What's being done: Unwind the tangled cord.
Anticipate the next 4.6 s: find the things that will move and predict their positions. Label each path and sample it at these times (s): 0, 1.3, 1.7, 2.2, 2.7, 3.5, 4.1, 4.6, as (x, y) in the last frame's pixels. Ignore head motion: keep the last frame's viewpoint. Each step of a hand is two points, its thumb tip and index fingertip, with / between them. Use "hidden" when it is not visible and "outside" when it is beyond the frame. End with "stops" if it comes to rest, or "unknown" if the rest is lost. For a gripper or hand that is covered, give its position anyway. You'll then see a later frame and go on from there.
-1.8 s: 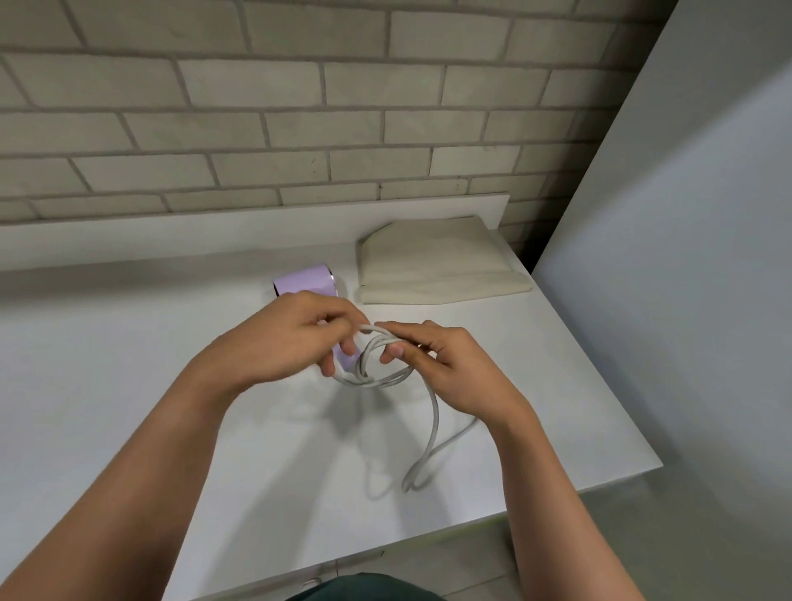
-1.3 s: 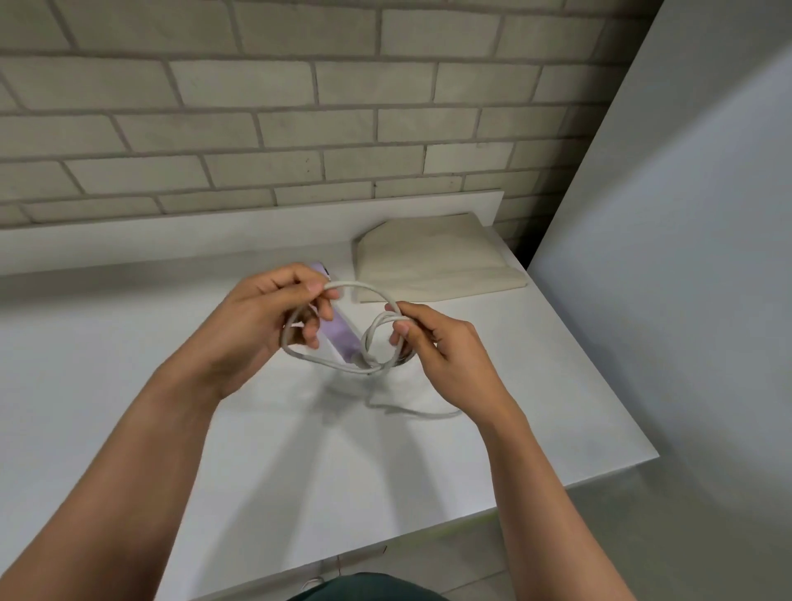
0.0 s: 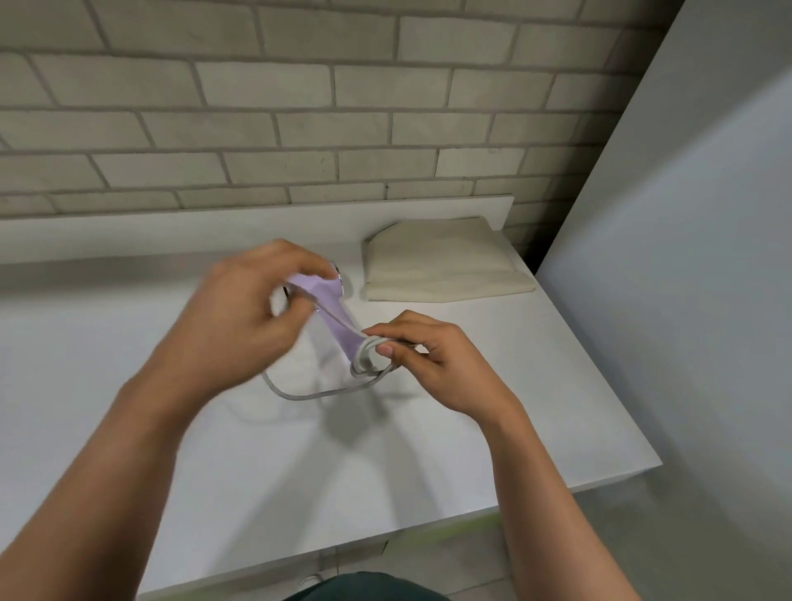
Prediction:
purple hair dryer with grey cord: (359, 351) (362, 340) (355, 346) (359, 340) (356, 344) (370, 349) (376, 349) (377, 343)
left hand: (296, 293)/(333, 276) (302, 252)/(324, 262) (341, 322)/(351, 325) (276, 283)/(283, 300) (350, 292)/(356, 321) (292, 297)/(304, 295) (365, 395)/(392, 400) (390, 370)/(367, 364)
right hand: (387, 341)/(369, 331) (399, 319)/(386, 303) (381, 335)/(360, 325) (387, 331)/(373, 324) (384, 324)/(369, 310) (412, 324)/(398, 322) (433, 298)/(421, 291) (436, 302)/(425, 291)

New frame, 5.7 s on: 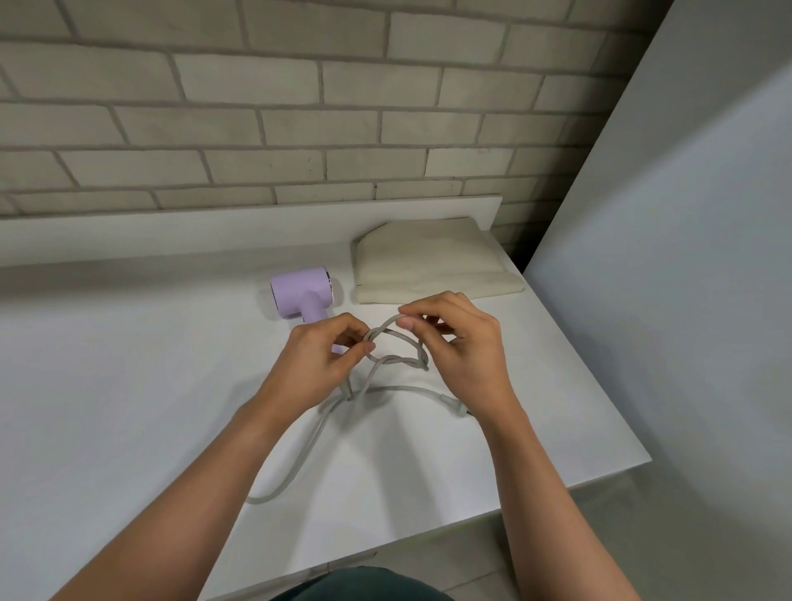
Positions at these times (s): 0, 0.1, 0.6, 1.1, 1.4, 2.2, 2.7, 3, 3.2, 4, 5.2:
purple hair dryer with grey cord: (374, 359) (375, 360) (374, 358) (387, 354) (390, 353) (377, 345) (374, 341) (363, 342) (362, 333) (374, 328) (377, 328)
left hand: (368, 345)/(370, 343) (370, 348)/(368, 345) (376, 345)/(381, 342) (377, 349)/(381, 345) (379, 354)/(388, 354) (366, 339)/(371, 347) (365, 337)/(374, 342) (356, 345)/(364, 348) (361, 339)/(369, 339) (358, 329)/(369, 325) (358, 327)/(366, 329)
right hand: (405, 318)/(403, 313) (412, 309)/(411, 303) (396, 334)/(390, 323) (474, 268)/(470, 263) (485, 295)/(476, 270) (470, 256)/(469, 252) (388, 348)/(391, 330) (395, 319)/(394, 310) (428, 273)/(427, 265) (437, 321)/(425, 289) (466, 312)/(449, 285)

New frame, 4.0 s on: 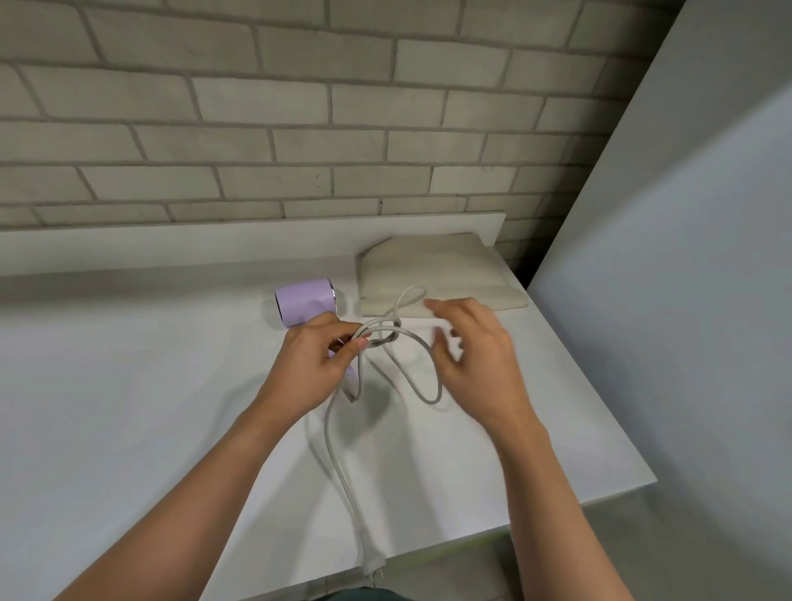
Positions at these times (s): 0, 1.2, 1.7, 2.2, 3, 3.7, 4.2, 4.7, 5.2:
purple hair dryer with grey cord: (375, 340) (378, 339) (353, 348) (367, 332) (373, 335) (368, 346) (363, 333) (374, 321) (375, 344)
left hand: (359, 340)/(370, 337) (359, 339)/(367, 341) (356, 335)/(364, 341) (363, 326)/(374, 328) (364, 331)/(373, 335) (358, 338)/(373, 339) (336, 309)/(346, 305) (341, 322)/(348, 323) (350, 348)/(358, 335)
right hand: (437, 333)/(425, 302) (466, 325)/(449, 299) (372, 350)/(382, 338) (404, 291)/(409, 292) (470, 264)/(466, 258) (398, 320)/(393, 324) (429, 321)/(426, 322) (514, 327)/(504, 332) (493, 372)/(488, 385)

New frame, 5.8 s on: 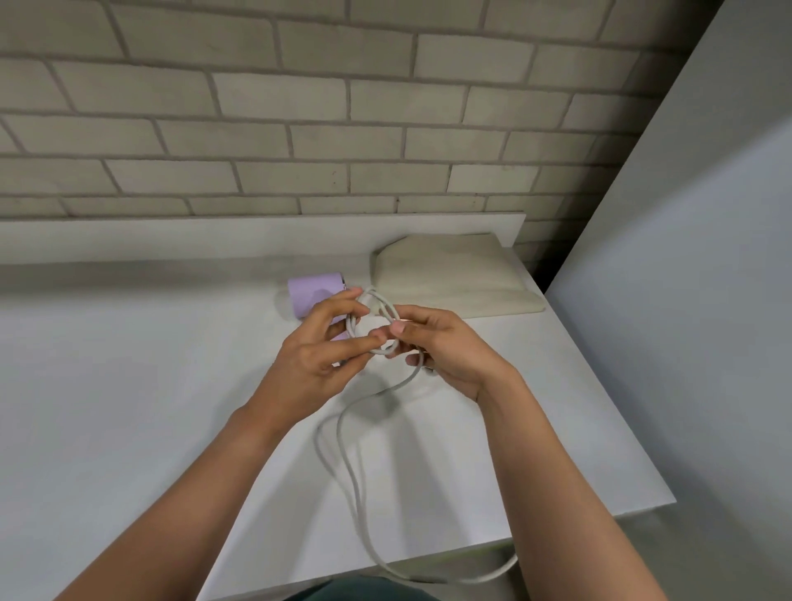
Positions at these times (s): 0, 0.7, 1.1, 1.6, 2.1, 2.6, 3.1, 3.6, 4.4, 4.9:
purple hair dryer with grey cord: (384, 346) (377, 359) (383, 352) (380, 349) (370, 338) (370, 334) (357, 339) (353, 348) (351, 358) (362, 354)
left hand: (366, 348)/(381, 334) (361, 328)/(376, 328) (362, 300)/(369, 309) (364, 317)/(383, 317) (311, 286)/(323, 276) (328, 270)/(324, 286) (321, 309)/(341, 252) (323, 312)/(333, 320) (338, 329)/(360, 320) (282, 284)/(294, 277)
right hand: (393, 321)/(380, 316) (385, 336)/(391, 333) (391, 322)/(387, 316) (393, 322)/(380, 319) (384, 313)/(374, 322) (385, 321)/(374, 316) (369, 323)/(358, 330) (362, 323)/(349, 319) (357, 336)/(346, 334) (377, 327)/(364, 334)

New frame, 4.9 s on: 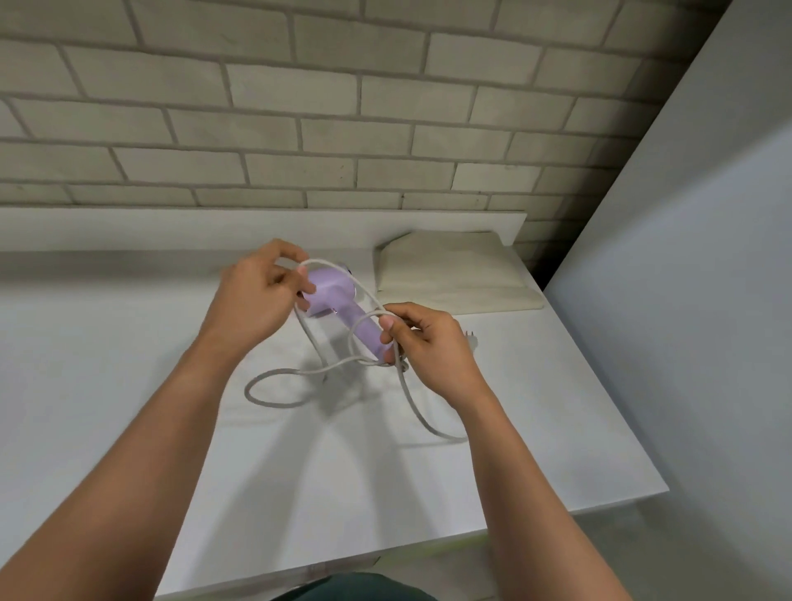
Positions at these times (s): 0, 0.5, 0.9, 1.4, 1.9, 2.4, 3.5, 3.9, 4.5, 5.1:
purple hair dryer with grey cord: (375, 343) (381, 343) (375, 337) (361, 331) (369, 327) (366, 329) (366, 338) (360, 341) (371, 340) (376, 341)
left hand: (298, 273)/(310, 267) (368, 302)/(367, 312) (300, 280)/(301, 291) (352, 330)/(372, 318) (343, 273)/(352, 289) (340, 305)/(355, 282) (296, 253)/(311, 258) (284, 276)/(296, 287) (336, 291)/(339, 297) (256, 340)/(264, 350)
right hand: (389, 317)/(377, 324) (391, 318)/(378, 318) (387, 314)/(375, 320) (373, 305)/(359, 310) (390, 304)/(379, 308) (376, 313)/(360, 316) (378, 325)/(367, 323) (376, 324)/(365, 331) (397, 313)/(387, 318) (410, 313)/(399, 316)

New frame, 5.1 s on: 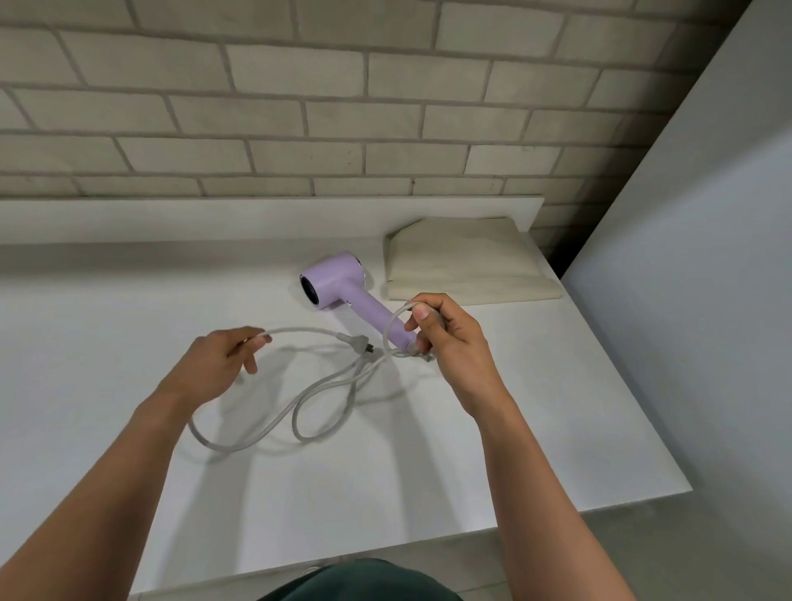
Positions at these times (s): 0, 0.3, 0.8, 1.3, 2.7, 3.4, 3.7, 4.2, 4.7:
purple hair dryer with grey cord: (385, 336) (394, 328) (398, 325) (396, 319) (383, 331) (388, 332) (390, 328) (385, 339) (380, 344)
left hand: (263, 334)/(272, 344) (250, 377)/(257, 376) (394, 350)/(402, 301) (383, 300)/(382, 281) (359, 307)/(361, 302) (377, 304)/(379, 297) (377, 312)/(381, 302) (373, 306)/(375, 312) (383, 317)/(391, 316)
right hand: (419, 307)/(408, 310) (432, 292)/(421, 294) (417, 286)/(406, 289) (431, 337)/(426, 326) (443, 323)/(441, 313) (432, 300)/(426, 291) (485, 272)/(485, 259) (454, 342)/(433, 286) (414, 310)/(413, 308)

